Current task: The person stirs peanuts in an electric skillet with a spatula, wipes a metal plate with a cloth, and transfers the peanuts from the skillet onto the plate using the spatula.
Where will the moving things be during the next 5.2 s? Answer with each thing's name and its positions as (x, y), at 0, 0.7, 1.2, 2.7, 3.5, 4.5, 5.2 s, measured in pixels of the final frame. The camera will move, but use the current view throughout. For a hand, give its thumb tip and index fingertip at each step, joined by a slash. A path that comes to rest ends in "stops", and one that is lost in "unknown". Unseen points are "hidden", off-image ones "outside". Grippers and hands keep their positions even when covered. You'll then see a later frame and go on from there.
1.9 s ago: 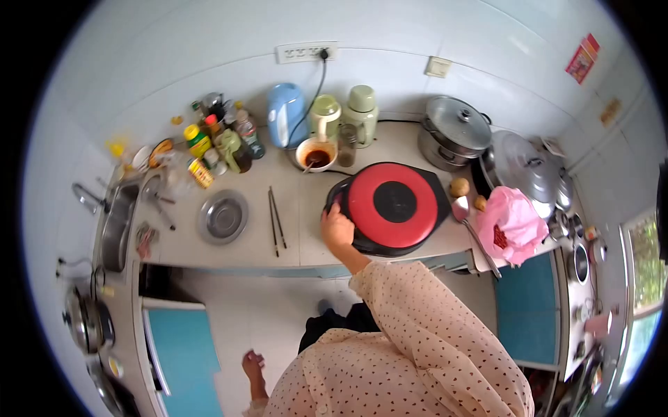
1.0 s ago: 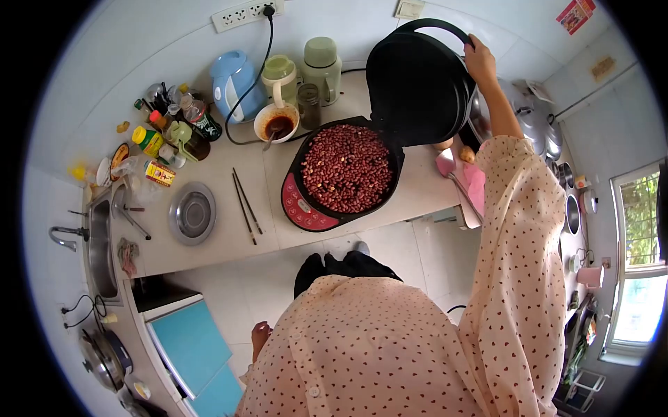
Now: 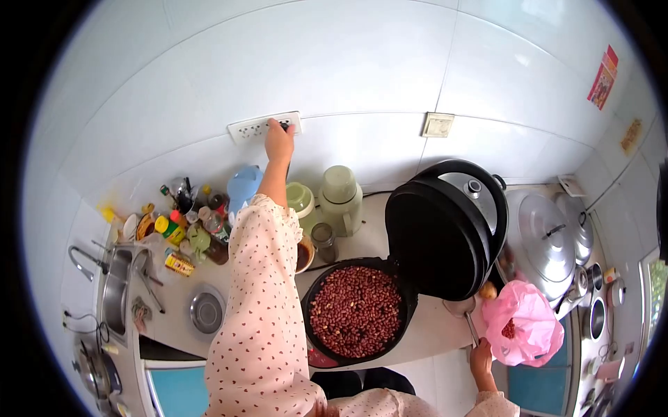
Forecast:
metal spatula: (469, 321) (404, 359) (363, 317) (383, 332) (346, 316) (387, 294) (385, 365)
black power plug with cord: (284, 126) (227, 249) (207, 325) (208, 358) (212, 366) stops
left hand: (293, 125)/(277, 124) (176, 269)/(171, 259) (203, 325)/(204, 316) (220, 358)/(221, 360) (249, 350)/(251, 351) (256, 352)/(258, 352) (261, 354)/(264, 354)
right hand: (478, 346)/(481, 340) (419, 398)/(419, 384) (379, 356)/(372, 341) (398, 370)/(396, 355) (361, 348)/(354, 334) (390, 334)/(391, 322) (400, 404)/(394, 388)

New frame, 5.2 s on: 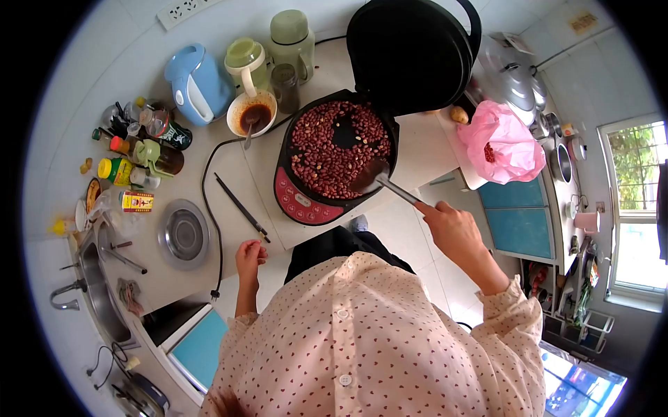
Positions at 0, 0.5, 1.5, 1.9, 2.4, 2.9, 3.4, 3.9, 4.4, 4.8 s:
metal spatula: (396, 189) (346, 143) (373, 167) (437, 175) (443, 179) (443, 179) (420, 174) (394, 165) (367, 149) (351, 162)
left hand: (257, 242)/(260, 241) (256, 241)/(259, 241) (284, 201)/(283, 194) (340, 158)/(342, 143) (347, 155)/(349, 150) (361, 151)/(361, 146) (414, 410)/(448, 389) (283, 194)/(279, 182) (249, 216)/(250, 213) (261, 217)/(262, 213)
right hand: (435, 220)/(421, 203) (380, 168)/(370, 156) (411, 193)/(401, 180) (457, 212)/(454, 200) (461, 217)/(459, 204) (461, 217)/(459, 205) (443, 212)/(441, 200) (424, 195)/(418, 184) (406, 171)/(392, 161) (397, 173)/(380, 165)

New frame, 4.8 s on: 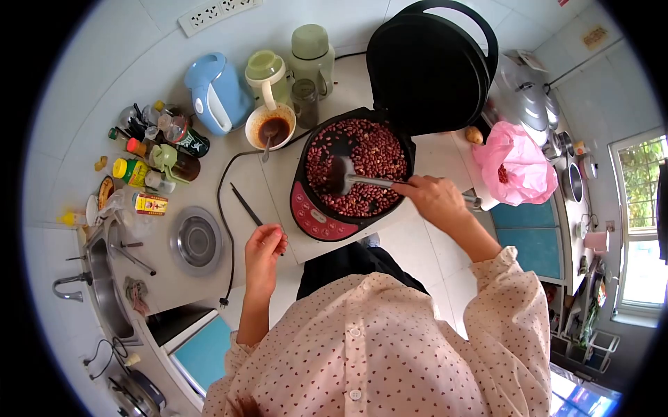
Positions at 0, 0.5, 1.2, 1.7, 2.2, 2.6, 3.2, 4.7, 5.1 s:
metal spatula: (368, 181) (391, 196) (381, 214) (369, 228) (391, 193) (403, 176) (366, 148) (416, 188) (417, 212)
left hand: (277, 231)/(278, 227) (283, 235)/(285, 230) (293, 236)/(296, 232) (292, 237)/(295, 233) (293, 236)/(295, 233) (293, 237)/(295, 233) (292, 237)/(295, 233) (278, 266)/(281, 260) (282, 278)/(285, 273)
right hand: (413, 194)/(396, 186) (430, 217)/(417, 208) (406, 244)/(399, 230) (391, 259)/(385, 247) (403, 226)/(400, 212) (410, 209)/(411, 196) (396, 176)/(384, 158) (449, 200)/(437, 192) (450, 224)/(440, 217)

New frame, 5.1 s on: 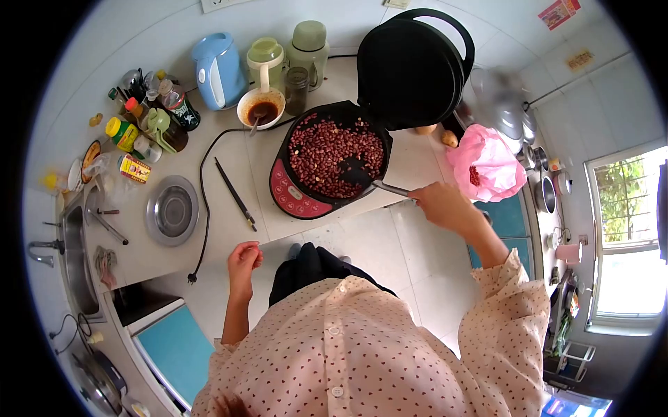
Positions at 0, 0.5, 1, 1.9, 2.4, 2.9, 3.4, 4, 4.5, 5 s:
metal spatula: (390, 189) (348, 150) (374, 166) (335, 136) (394, 195) (343, 159) (384, 160) (362, 135) (328, 137) (386, 165)
right hand: (421, 201)/(411, 196) (379, 175)/(368, 165) (407, 187)/(396, 176) (364, 155)/(353, 145) (423, 215)/(415, 206) (377, 182)/(366, 170) (421, 178)/(408, 168) (392, 150)/(384, 145) (352, 159)/(348, 153) (423, 192)/(409, 178)

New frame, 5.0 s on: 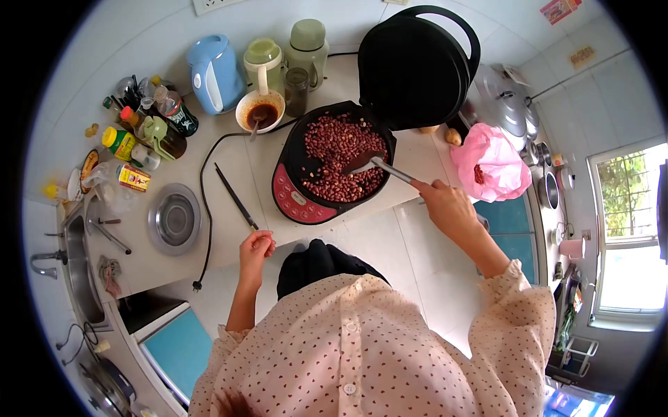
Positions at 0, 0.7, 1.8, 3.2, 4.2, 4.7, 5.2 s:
metal spatula: (391, 170) (362, 168) (390, 159) (337, 163) (357, 137) (381, 169) (353, 169)
right hand: (430, 197)/(415, 183) (393, 197)/(387, 183) (426, 169)/(416, 165) (385, 180)/(370, 170) (389, 158)/(380, 151) (420, 198)/(411, 187) (397, 202)/(388, 190)

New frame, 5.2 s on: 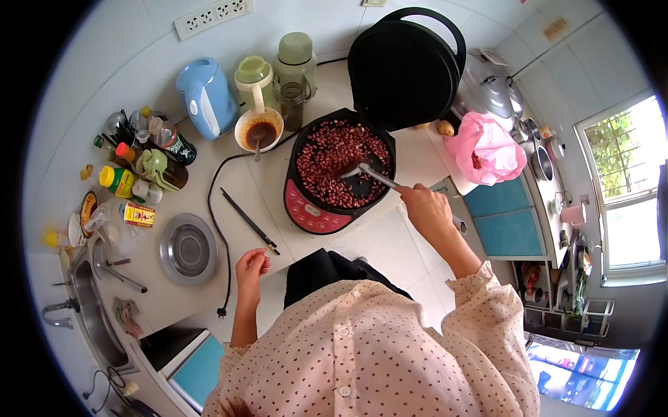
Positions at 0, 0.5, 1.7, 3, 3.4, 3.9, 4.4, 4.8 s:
metal spatula: (378, 176) (366, 169) (411, 178) (357, 215) stops
round metal plate: (189, 248) (189, 248) (189, 248) (77, 349) (89, 362) (101, 369) (103, 314) (109, 301)
pink and grey cloth: (127, 316) (127, 316) (127, 316) (127, 316) (127, 316) (126, 324) (101, 294) (101, 282)
left hand: (261, 255)/(265, 251) (257, 261)/(261, 258) (214, 310)/(211, 309) (90, 366)/(86, 364) (107, 380)/(106, 381) (123, 388)/(122, 385) (119, 343)/(123, 345) (118, 331)/(121, 331)
right hand: (412, 199)/(400, 190) (398, 185)/(386, 175) (412, 184)/(420, 166) (242, 289)/(224, 273) (162, 331)/(145, 325) (130, 329)/(124, 319) (105, 305)/(103, 295) (105, 297)/(109, 288)

